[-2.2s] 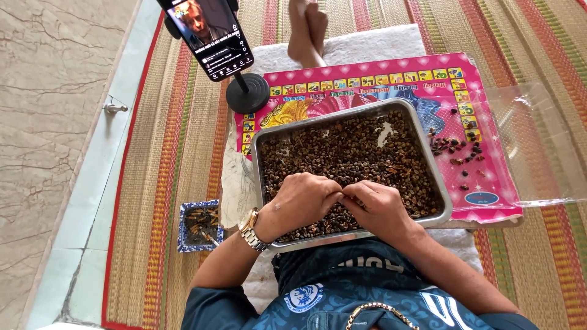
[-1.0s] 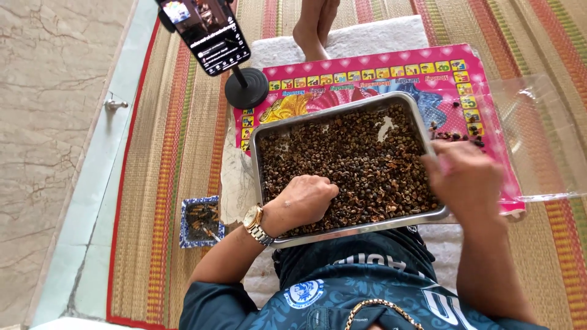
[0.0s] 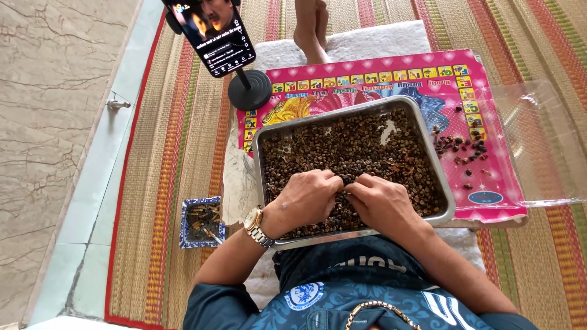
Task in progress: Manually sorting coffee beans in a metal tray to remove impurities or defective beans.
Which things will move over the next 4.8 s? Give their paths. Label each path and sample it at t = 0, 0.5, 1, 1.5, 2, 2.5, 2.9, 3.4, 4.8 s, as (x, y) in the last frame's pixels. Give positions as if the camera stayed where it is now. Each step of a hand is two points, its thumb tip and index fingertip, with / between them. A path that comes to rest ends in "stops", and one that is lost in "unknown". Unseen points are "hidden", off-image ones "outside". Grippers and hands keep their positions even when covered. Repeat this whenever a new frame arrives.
left hand: (332, 194)/(331, 191) (327, 193)/(329, 191) (325, 195)/(329, 193) (324, 187)/(336, 185) (335, 182)/(341, 181) (349, 182)/(363, 175) (373, 218)/(386, 213) (407, 301)/(404, 303) (315, 202)/(317, 206)
right hand: (350, 196)/(351, 193) (347, 199)/(348, 195) (348, 196)/(350, 198) (349, 192)/(348, 192) (357, 188)/(346, 184) (359, 184)/(349, 181) (362, 172)/(346, 167) (377, 168)/(358, 170) (351, 204)/(356, 201)

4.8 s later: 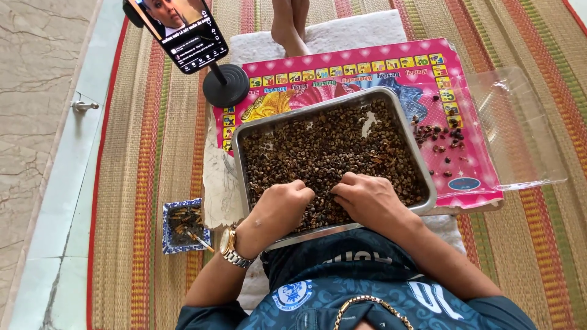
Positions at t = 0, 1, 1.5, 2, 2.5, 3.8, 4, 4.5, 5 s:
left hand: (300, 199)/(302, 203) (315, 190)/(325, 154) (318, 185)/(317, 151) (308, 205)/(309, 195) (311, 190)/(313, 190) (322, 212)/(320, 186) (326, 223)/(329, 181) (329, 234)/(324, 209) (329, 226)/(322, 209)
right hand: (335, 199)/(341, 195) (326, 183)/(323, 177) (325, 185)/(320, 180) (345, 176)/(341, 176) (344, 181)/(342, 179) (362, 177)/(364, 175) (359, 180)/(359, 177) (356, 187)/(355, 183) (356, 189)/(355, 185)

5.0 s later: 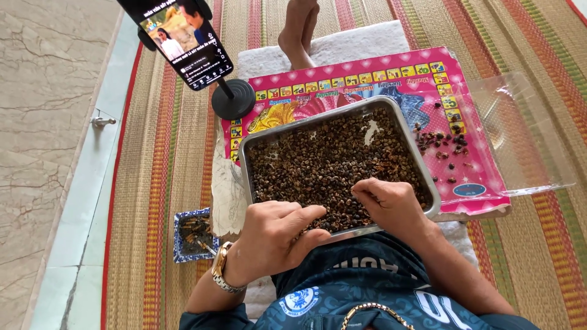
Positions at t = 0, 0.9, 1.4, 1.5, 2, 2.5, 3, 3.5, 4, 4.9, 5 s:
left hand: (330, 232)/(323, 215) (301, 212)/(299, 198) (302, 208)/(299, 205) (304, 207)/(300, 205) (306, 208)/(303, 207) (304, 214)/(302, 209) (307, 208)/(305, 205) (305, 208)/(304, 209) (304, 205)/(304, 201) (312, 199)/(314, 193) (310, 207)/(312, 196)
right hand: (358, 196)/(357, 191) (438, 150)/(439, 140) (344, 198)/(343, 186) (341, 200)/(341, 188) (339, 197)/(341, 198) (340, 192)/(338, 192) (341, 192)/(337, 193) (339, 193)/(338, 192) (338, 195)/(339, 194) (365, 177)/(360, 174) (386, 166)/(382, 163)

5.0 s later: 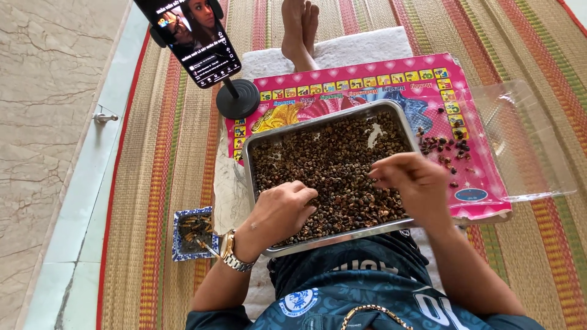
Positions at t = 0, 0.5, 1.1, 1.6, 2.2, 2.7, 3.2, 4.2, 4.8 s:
left hand: (311, 207)/(314, 196) (303, 213)/(305, 200) (305, 203)/(305, 202) (305, 208)/(308, 195) (277, 208)/(275, 193) (291, 213)/(291, 198) (299, 213)/(299, 212) (301, 204)/(302, 206) (312, 199)/(314, 198)
right hand: (387, 168)/(384, 165) (409, 160)/(409, 147) (341, 199)/(345, 201) (341, 196)/(342, 197) (356, 196)/(357, 192) (363, 183)/(363, 180) (336, 211)/(341, 193) (339, 193)/(338, 192) (377, 170)/(374, 167)

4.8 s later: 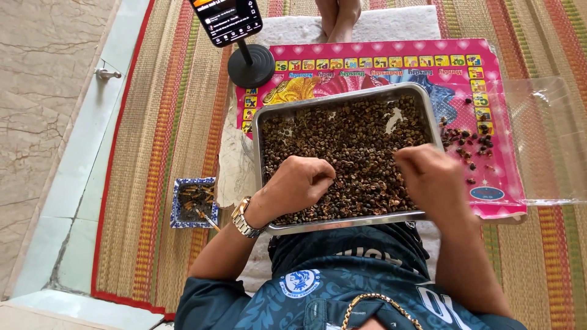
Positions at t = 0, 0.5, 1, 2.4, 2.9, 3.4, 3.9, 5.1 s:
cigarette: (207, 219) (207, 219) (207, 219) (207, 219) (207, 219) (208, 218) (204, 215) (93, 273)
left hand: (329, 182)/(332, 181) (327, 179)/(332, 179) (345, 179)/(349, 178) outside/(204, 21) (193, 154)/(191, 152) (202, 219)/(200, 229) (215, 222)/(213, 227) (115, 309)/(88, 272)
right hand: (400, 160)/(398, 156) (378, 175)/(377, 161) (354, 182)/(349, 171) (358, 186)/(360, 168) (360, 187)/(361, 168) (365, 180)/(365, 163) (369, 180)/(368, 163) (373, 182)/(372, 165)

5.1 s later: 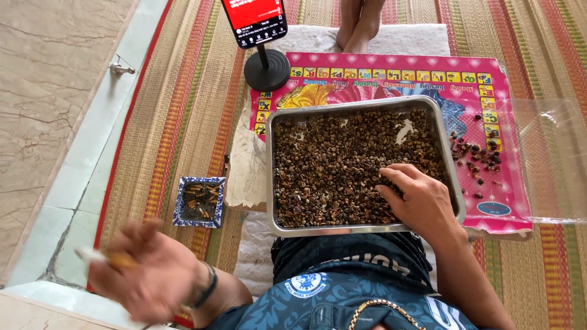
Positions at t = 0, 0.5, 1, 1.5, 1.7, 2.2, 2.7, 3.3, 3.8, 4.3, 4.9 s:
cigarette: (105, 258) hidden hidden hidden hidden hidden hidden hidden (163, 191) (203, 210) (207, 212)
left hand: (126, 295)/(101, 256) outside (264, 315)/(284, 305) (319, 208)/(319, 206) (323, 208)/(324, 208) (324, 208)/(326, 209) (276, 234)/(284, 234) (243, 323)/(263, 312) (179, 193)/(169, 189) (220, 224)/(221, 221) (226, 227)/(225, 225)
right hand: (381, 187)/(382, 170) (385, 188)/(389, 170) (380, 191)/(383, 170) (372, 197)/(374, 177) (370, 201)/(367, 188) (365, 196)/(364, 191) (365, 191)/(366, 174) (368, 197)/(368, 178) (383, 184)/(382, 173) (392, 172)/(388, 168) (396, 174)/(386, 170)

